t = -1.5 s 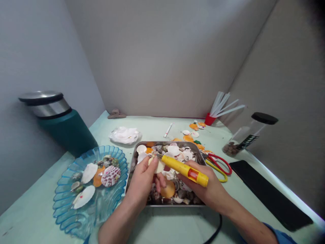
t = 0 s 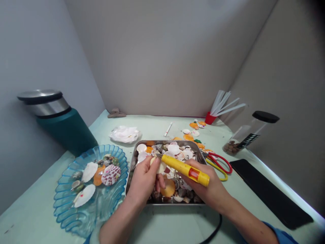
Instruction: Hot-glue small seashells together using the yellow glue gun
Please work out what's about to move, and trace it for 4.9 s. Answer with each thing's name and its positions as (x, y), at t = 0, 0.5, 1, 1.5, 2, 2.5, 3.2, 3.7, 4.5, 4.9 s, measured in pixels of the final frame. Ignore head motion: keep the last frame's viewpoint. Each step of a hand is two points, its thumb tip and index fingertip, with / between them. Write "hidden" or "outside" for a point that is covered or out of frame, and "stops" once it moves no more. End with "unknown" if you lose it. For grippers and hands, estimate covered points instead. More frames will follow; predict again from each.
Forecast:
yellow glue gun: (185, 169) (185, 172) (185, 167) (195, 159) (197, 159) (196, 158) (194, 159) (187, 164) (186, 168) (183, 171)
cream seashell piece: (158, 165) (159, 166) (157, 163) (163, 166) (172, 171) (173, 168) (160, 163) stops
left hand: (163, 157)/(163, 168) (164, 159)/(162, 171) (160, 156)/(160, 161) (162, 155)/(165, 162) (174, 166)/(176, 170) (171, 162)/(172, 162) (155, 155)/(159, 156) (155, 154)/(155, 157) (161, 157)/(158, 161) (157, 155)/(155, 158)
right hand: (183, 175)/(184, 177) (185, 175)/(183, 175) (182, 174)/(184, 175) (183, 168)/(182, 161) (183, 166)/(182, 167) (181, 165)/(181, 171) (181, 170)/(180, 168) (179, 173)/(176, 167) (179, 174)/(181, 176) (180, 178)/(178, 174)

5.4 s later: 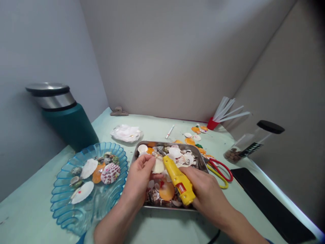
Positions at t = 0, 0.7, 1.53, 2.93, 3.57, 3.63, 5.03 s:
yellow glue gun: (177, 178) (177, 179) (174, 174) (183, 169) (174, 179) (174, 179) (176, 182)
cream seashell piece: (157, 165) (156, 162) (155, 158) (156, 161) (154, 162) (155, 163) (157, 164)
left hand: (159, 158)/(157, 159) (158, 159)/(155, 156) (157, 159)/(151, 154) (157, 157)/(157, 158) (158, 157)/(158, 159) (159, 157)/(158, 159) (160, 158)/(161, 158)

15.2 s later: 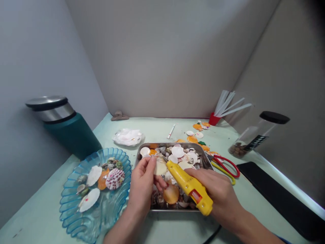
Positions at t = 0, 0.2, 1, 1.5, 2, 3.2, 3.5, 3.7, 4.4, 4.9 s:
yellow glue gun: (188, 184) (188, 183) (188, 186) (188, 185) (191, 177) (187, 176) (188, 176) (193, 171) (201, 158) (201, 159)
cream seashell piece: (160, 167) (161, 167) (161, 167) (161, 167) (159, 164) (162, 166) (162, 165) (161, 164) (176, 177) (176, 177)
left hand: (157, 156)/(159, 163) (158, 156)/(159, 163) (159, 156)/(159, 162) (157, 157)/(158, 162) (158, 156)/(157, 161) (161, 158)/(159, 163) (160, 157)/(159, 163) (160, 157)/(159, 162) (175, 168)/(174, 175) (178, 171)/(176, 177)
right hand: (189, 186)/(186, 176) (191, 183)/(186, 174) (186, 190)/(185, 178) (187, 187)/(186, 176) (197, 180)/(189, 170) (195, 179)/(187, 171) (196, 179)/(188, 171) (196, 175)/(191, 167) (187, 170)/(186, 164) (187, 171)/(186, 165)

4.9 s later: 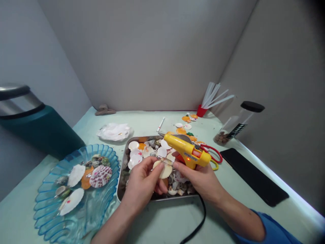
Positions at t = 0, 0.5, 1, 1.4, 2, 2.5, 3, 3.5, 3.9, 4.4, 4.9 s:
yellow glue gun: (187, 148) (187, 147) (179, 164) (179, 165) (179, 165) (177, 167) (179, 166) (180, 165) (182, 165) (178, 166) (179, 166)
cream seashell piece: (164, 168) (160, 165) (151, 159) (151, 160) (152, 159) (151, 160) (151, 160) (151, 159) (151, 159) (149, 159) (149, 158)
left hand: (166, 162)/(164, 168) (161, 159)/(160, 163) (156, 155)/(153, 155) (157, 157)/(154, 156) (156, 157)/(153, 156) (157, 156)/(153, 156) (157, 156)/(153, 156) (155, 156)/(153, 156) (155, 156)/(152, 156) (152, 155)/(149, 155) (152, 155)/(148, 155)
right hand: (174, 161)/(173, 155) (176, 159)/(175, 153) (178, 171)/(176, 170) (179, 172)/(173, 168) (180, 170)/(175, 167) (180, 172)/(174, 171) (180, 172)/(174, 169) (181, 170)/(176, 167) (182, 170)/(177, 167) (182, 170)/(177, 168) (181, 169)/(177, 169)

